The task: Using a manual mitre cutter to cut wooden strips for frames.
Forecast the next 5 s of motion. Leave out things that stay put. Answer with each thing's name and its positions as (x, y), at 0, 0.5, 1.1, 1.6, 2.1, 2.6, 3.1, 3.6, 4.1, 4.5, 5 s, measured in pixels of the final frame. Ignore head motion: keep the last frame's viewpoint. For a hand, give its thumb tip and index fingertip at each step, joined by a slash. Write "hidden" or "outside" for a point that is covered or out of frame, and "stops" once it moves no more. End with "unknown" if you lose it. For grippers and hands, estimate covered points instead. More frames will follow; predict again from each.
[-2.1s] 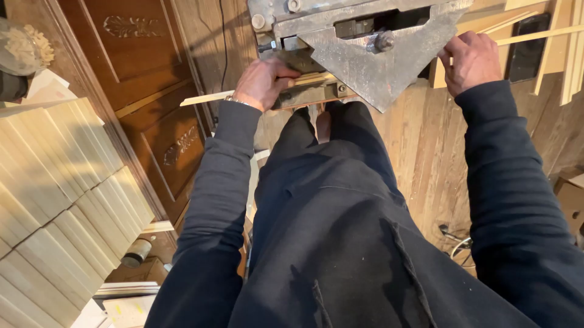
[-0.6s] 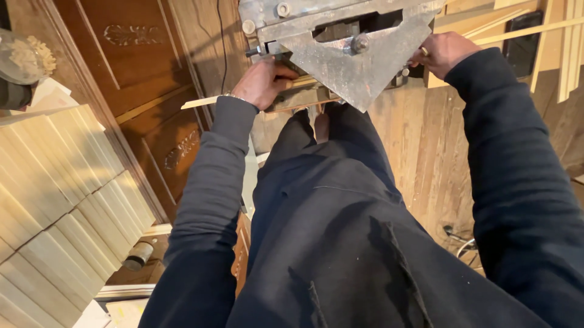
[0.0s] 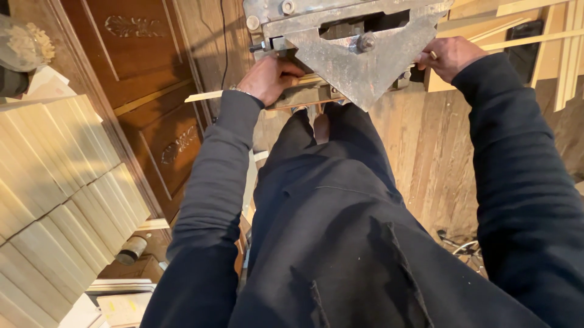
long wooden strip: (495, 46) (496, 44) (499, 42) (449, 55) (482, 47) (474, 47) (471, 47) (473, 46) (471, 48) (472, 45) (467, 46)
small wooden stub: (433, 56) (432, 54) (433, 54) (463, 22) hidden hidden hidden hidden hidden hidden hidden
right hand: (418, 56)/(417, 54) (416, 55)/(414, 52) (416, 53)/(413, 49) (465, 31)/(478, 21) (380, 64)/(381, 44) (364, 75)/(362, 52) (364, 70)/(362, 51) (363, 76)/(363, 58) stops

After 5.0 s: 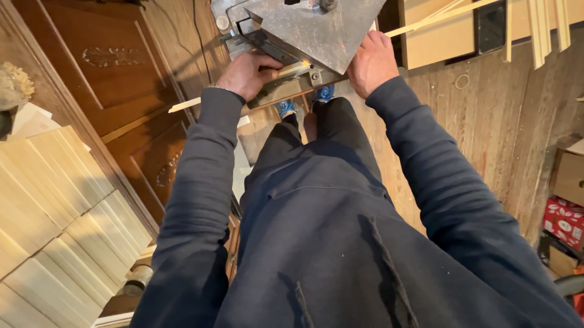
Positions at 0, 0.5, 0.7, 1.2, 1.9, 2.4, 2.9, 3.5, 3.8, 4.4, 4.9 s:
long wooden strip: (443, 17) (440, 19) (441, 19) (442, 14) (452, 10) (452, 11) (447, 11) (445, 12) (417, 7) (396, 19) (403, 17)
right hand: (349, 61)/(340, 44) (350, 61)/(339, 44) (352, 63)/(337, 45) (346, 60)/(342, 39) (343, 63)/(343, 48) (346, 63)/(342, 49) (342, 61)/(336, 50) (339, 62)/(341, 39) (344, 56)/(349, 34) (341, 51)/(342, 33) (347, 55)/(340, 39)

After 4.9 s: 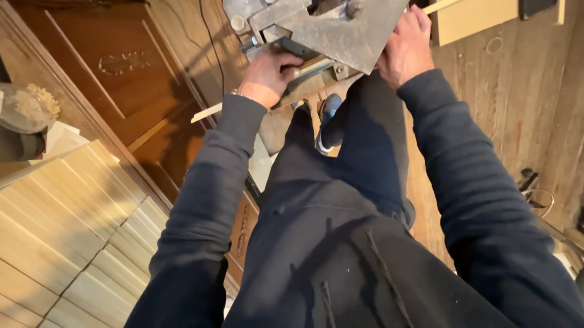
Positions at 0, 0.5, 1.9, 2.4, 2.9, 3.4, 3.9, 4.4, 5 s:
long wooden strip: (442, 5) (441, 5) (440, 7) (445, 4) (446, 1) (445, 2) (442, 4) (311, 73) outside
right hand: (376, 51)/(369, 34) (377, 51)/(369, 34) (373, 54)/(369, 34) (372, 53)/(368, 33) (372, 50)/(374, 30) (371, 53)/(373, 29) (369, 53)/(375, 26) (377, 47)/(381, 28) (366, 60)/(380, 30)

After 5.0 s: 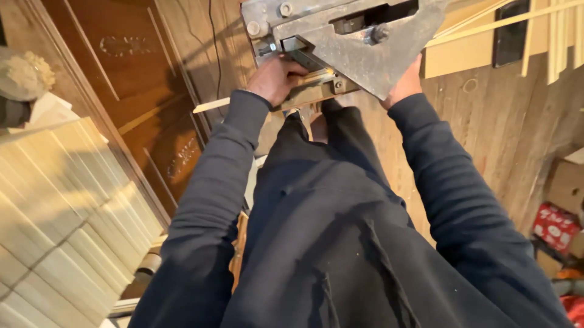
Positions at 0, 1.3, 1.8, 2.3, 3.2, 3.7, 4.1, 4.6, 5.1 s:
long wooden strip: (479, 29) (491, 30) (487, 31) (488, 33) (489, 31) (483, 33) (445, 40) (448, 44) (459, 38)
right hand: (364, 72)/(380, 46) (337, 81)/(342, 89) (353, 72)/(339, 90) (350, 77)/(342, 95) (382, 57)/(387, 41) (391, 40)/(398, 31) (391, 47)/(404, 38) (385, 45)/(394, 40) (388, 47)/(389, 34)

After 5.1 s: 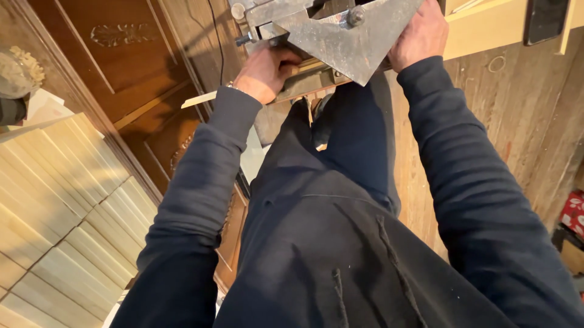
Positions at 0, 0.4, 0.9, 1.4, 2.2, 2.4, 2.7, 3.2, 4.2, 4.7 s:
long wooden strip: (474, 10) (484, 8) (481, 10) (481, 9) (477, 11) (480, 10) (468, 10) (464, 9) (517, 13) (546, 20)
short mitred wooden strip: (208, 97) (210, 97) (209, 96) (209, 98) (210, 98) (210, 98) (207, 97) (207, 98) (256, 94) (301, 156)
short mitred wooden strip: hidden hidden hidden hidden hidden hidden hidden hidden (270, 84) (302, 155)
left hand: (294, 68)/(297, 61) (295, 69)/(297, 61) (295, 68)/(297, 61) (295, 67)/(298, 62) (297, 68)/(299, 63) (298, 68)/(300, 62) (297, 69)/(299, 62) (294, 67)/(297, 62) (261, 92)/(264, 83) (281, 133)/(293, 121)
right hand: (391, 24)/(391, 9) (397, 23)/(392, 17) (398, 24)/(393, 16) (397, 24)/(391, 14) (396, 27)/(392, 18) (395, 24)/(391, 18) (395, 22)/(390, 15) (395, 20)/(389, 13) (387, 30)/(398, 16) (413, 68)/(418, 75)

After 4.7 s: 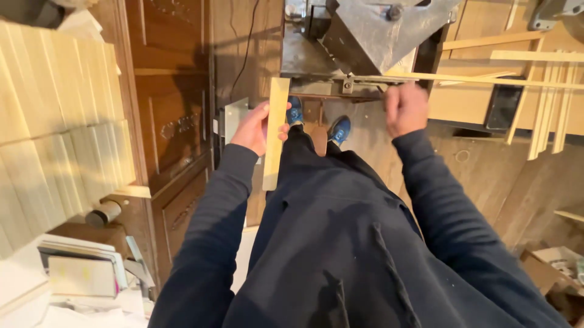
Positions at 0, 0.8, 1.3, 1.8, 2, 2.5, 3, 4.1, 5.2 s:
short mitred wooden strip: (276, 133) (319, 140) (388, 89) (408, 93) (420, 64) (441, 109) (401, 122) (460, 153) (480, 154)
short mitred wooden strip: (277, 133) (334, 144) (418, 87) (467, 41) (467, 62) (489, 81) (460, 112) outside outside
small wooden stub: hidden hidden (420, 129) (393, 124) (417, 125) (418, 139) (403, 161) hidden hidden
left hand: (266, 105)/(280, 100) (335, 118)/(339, 123) (413, 76)/(420, 88) (450, 55)/(461, 49) (426, 83)/(433, 71) (444, 116)/(449, 119) (412, 140)/(420, 131) (449, 175)/(447, 157) (511, 156)/(512, 150)
right hand: (390, 90)/(393, 99) (350, 120)/(345, 114) (417, 126)/(413, 122) (389, 127)/(376, 124) (410, 122)/(405, 120) (410, 139)/(401, 136) (399, 162)/(403, 153) outside (522, 160)/(521, 152)

